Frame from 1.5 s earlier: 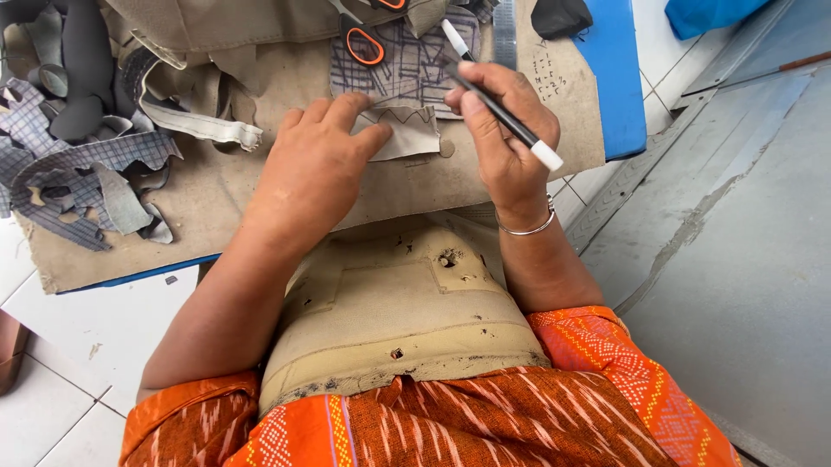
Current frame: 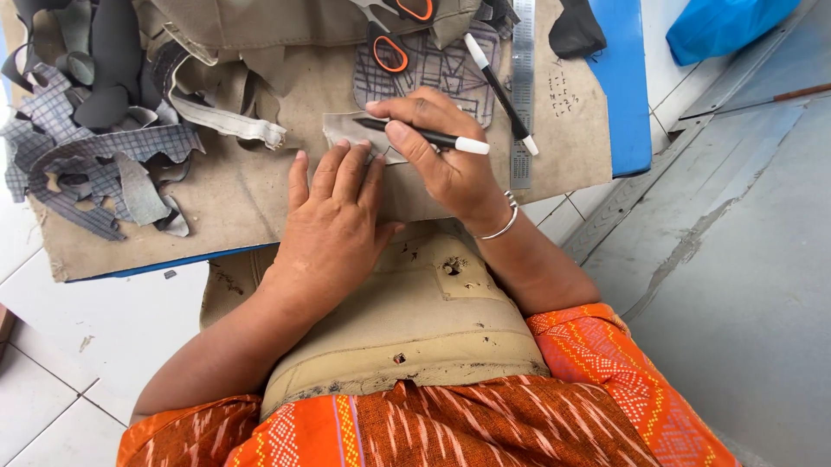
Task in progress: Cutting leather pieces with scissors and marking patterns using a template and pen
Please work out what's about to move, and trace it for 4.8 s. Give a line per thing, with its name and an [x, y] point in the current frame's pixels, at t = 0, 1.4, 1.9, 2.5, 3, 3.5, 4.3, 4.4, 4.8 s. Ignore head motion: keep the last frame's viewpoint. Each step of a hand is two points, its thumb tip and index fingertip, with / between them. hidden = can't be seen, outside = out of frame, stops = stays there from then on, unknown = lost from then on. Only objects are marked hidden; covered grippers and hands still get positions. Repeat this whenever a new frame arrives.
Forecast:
light grey leather strip with zigzag lines: [366, 135] [374, 134] [375, 137] [373, 145] [383, 144] [388, 144] [391, 142] stops
black pen with white cap: [422, 135] [387, 141] [382, 142] [409, 137] [434, 145] [446, 133] [479, 127] [481, 128] [503, 137]
right hand: [394, 126]/[372, 109] [370, 145]/[364, 129] [365, 144]/[359, 130] [391, 139]/[387, 128] [412, 147]/[410, 138] [426, 132]/[424, 125] [459, 125]/[457, 121] [461, 128]/[459, 123] [482, 137]/[478, 132]

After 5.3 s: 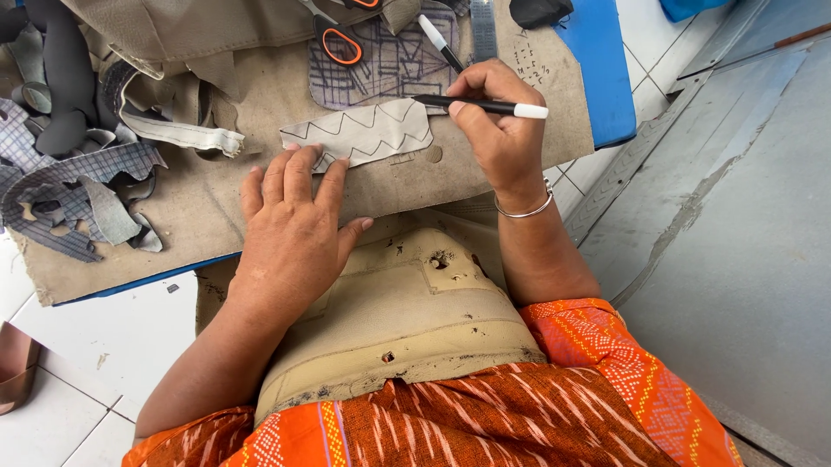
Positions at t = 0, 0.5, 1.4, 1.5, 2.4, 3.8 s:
light grey leather strip with zigzag lines: [357, 134] [340, 125] [347, 132] [348, 132] [353, 131] [366, 115]
black pen with white cap: [480, 105] [352, 153] [381, 149] [387, 152] [437, 127] [452, 55]
left hand: [367, 223]/[339, 161] [353, 241]/[319, 180] [352, 240]/[318, 174] [353, 239]/[319, 177] [350, 237]/[318, 176] [329, 156]/[337, 115]
right hand: [455, 105]/[452, 99] [336, 157]/[330, 146] [365, 153]/[360, 144] [370, 156]/[364, 148] [418, 130]/[413, 124] [474, 52]/[437, 6]

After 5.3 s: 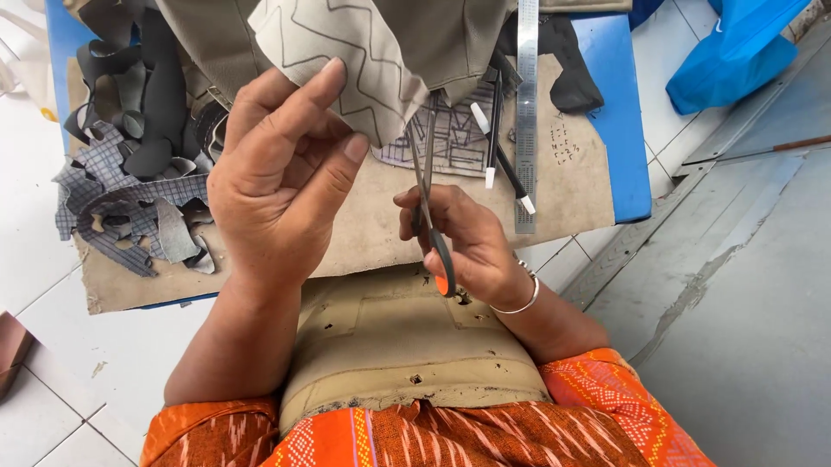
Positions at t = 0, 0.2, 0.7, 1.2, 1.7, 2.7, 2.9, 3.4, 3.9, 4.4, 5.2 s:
light grey leather strip with zigzag lines: [344, 58] [350, 65] [376, 82] [383, 85] [389, 86] [367, 103] [369, 105] [370, 107] [381, 124] [389, 141] [405, 164]
scissors with black and orange handles: [426, 208] [428, 213] [431, 195] [436, 194] [440, 195] [422, 218] [421, 220] [419, 222] [409, 229] [406, 227] [404, 235]
left hand: [362, 135]/[326, 77] [377, 142]/[336, 75] [403, 171]/[356, 88] [414, 182]/[370, 96] [420, 189]/[384, 107] [394, 194]/[364, 125] [392, 195]/[369, 127] [388, 203]/[369, 118] [358, 215]/[385, 129] [377, 218]/[387, 125] [375, 243]/[397, 142]
right hand: [428, 259]/[403, 201] [429, 265]/[407, 198] [448, 259]/[413, 210] [448, 263]/[414, 217] [450, 265]/[412, 218] [425, 270]/[396, 225] [427, 272]/[394, 226] [433, 272]/[399, 233] [438, 272]/[400, 244] [437, 268]/[401, 241] [448, 279]/[408, 253]

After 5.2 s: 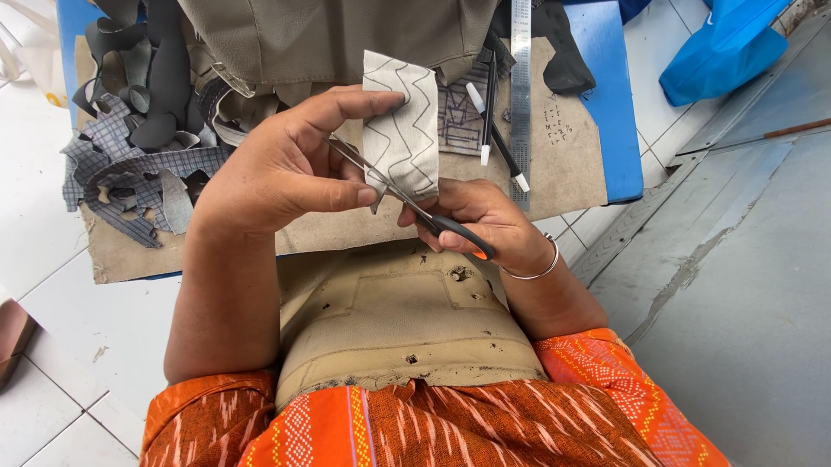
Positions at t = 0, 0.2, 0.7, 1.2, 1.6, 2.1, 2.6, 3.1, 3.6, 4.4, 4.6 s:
light grey leather strip with zigzag lines: [403, 125] [404, 130] [411, 144] [414, 149] [408, 137] [417, 150] [397, 109] [390, 105] [348, 73] [358, 80] [354, 78]
scissors with black and orange handles: [401, 196] [396, 197] [393, 201] [393, 204] [395, 196] [395, 202] [401, 184] [409, 197] [408, 179] [407, 170] [405, 170]
left hand: [373, 201]/[394, 104] [370, 204]/[397, 109] [369, 212]/[407, 124] [375, 216]/[410, 128] [383, 205]/[401, 104] [382, 213]/[416, 120] [372, 153]/[372, 75] [327, 129]/[358, 82] [345, 120]/[324, 69] [346, 128]/[333, 73] [355, 129]/[338, 79]
right hand: [444, 238]/[405, 218] [445, 243]/[407, 227] [442, 248]/[402, 231] [437, 249]/[399, 232] [435, 240]/[400, 224] [438, 245]/[400, 231] [427, 233]/[397, 205] [439, 237]/[410, 214] [439, 227]/[408, 203] [446, 216]/[402, 201] [439, 218]/[398, 198]

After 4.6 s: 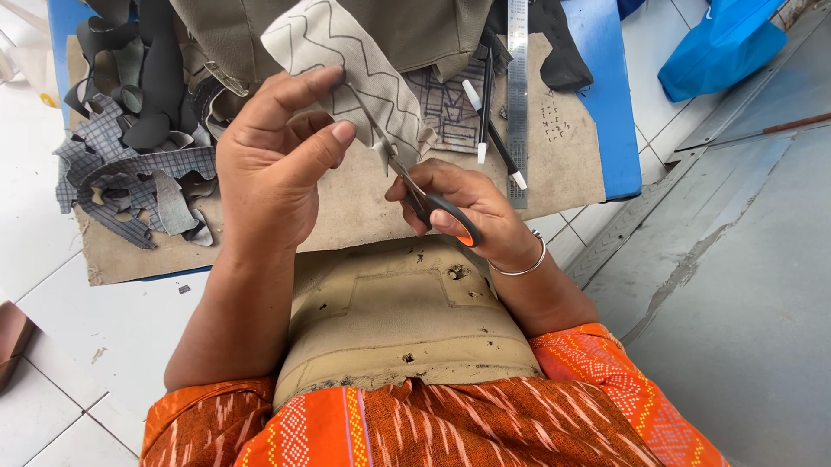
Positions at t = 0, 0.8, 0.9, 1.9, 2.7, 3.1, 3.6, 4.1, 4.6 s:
light grey leather strip with zigzag lines: [348, 75] [352, 75] [353, 72] [358, 75] [368, 83] [377, 109] [371, 105] [362, 84] [362, 84]
scissors with black and orange handles: [400, 169] [395, 172] [394, 175] [395, 173] [391, 176] [390, 190] [389, 184] [396, 171] [394, 164]
left hand: [350, 127]/[332, 76] [364, 143]/[334, 63] [362, 145]/[335, 64] [371, 158]/[335, 61] [374, 174]/[343, 67] [376, 188]/[363, 83] [375, 181]/[322, 52] [387, 166]/[318, 50] [361, 135]/[310, 52]
right hand: [435, 217]/[393, 196] [413, 221]/[388, 191] [407, 224]/[386, 190] [422, 216]/[388, 197] [418, 219]/[380, 202] [417, 234]/[392, 218] [417, 226]/[389, 211] [417, 216]/[387, 200] [414, 214]/[384, 189]

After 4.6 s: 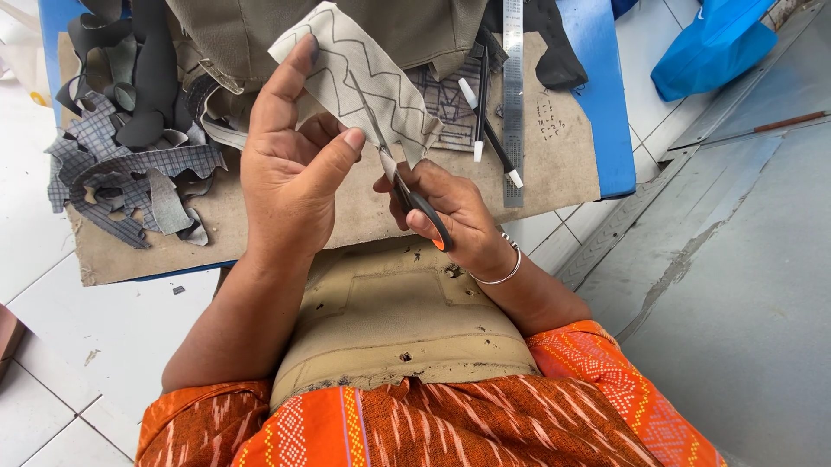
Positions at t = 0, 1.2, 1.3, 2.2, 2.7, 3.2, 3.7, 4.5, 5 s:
light grey leather strip with zigzag lines: [358, 82] [370, 90] [369, 88] [369, 101] [368, 113] [384, 145] [381, 133] [391, 154] [396, 162]
scissors with black and orange handles: [391, 162] [401, 159] [402, 163] [412, 175] [404, 196] [400, 216] [395, 207] [389, 213] [389, 213]
left hand: [358, 134]/[306, 50] [372, 145]/[320, 57] [376, 148]/[327, 58] [374, 168]/[342, 55] [355, 193]/[368, 87] [358, 213]/[389, 118] [362, 203]/[386, 113] [362, 225]/[394, 109] [367, 230]/[404, 117]
right hand: [411, 212]/[381, 188] [419, 213]/[387, 184] [420, 213]/[396, 183] [431, 220]/[399, 192] [430, 234]/[399, 217] [431, 255]/[400, 233] [421, 252]/[397, 225] [423, 255]/[388, 235] [422, 255]/[389, 237]

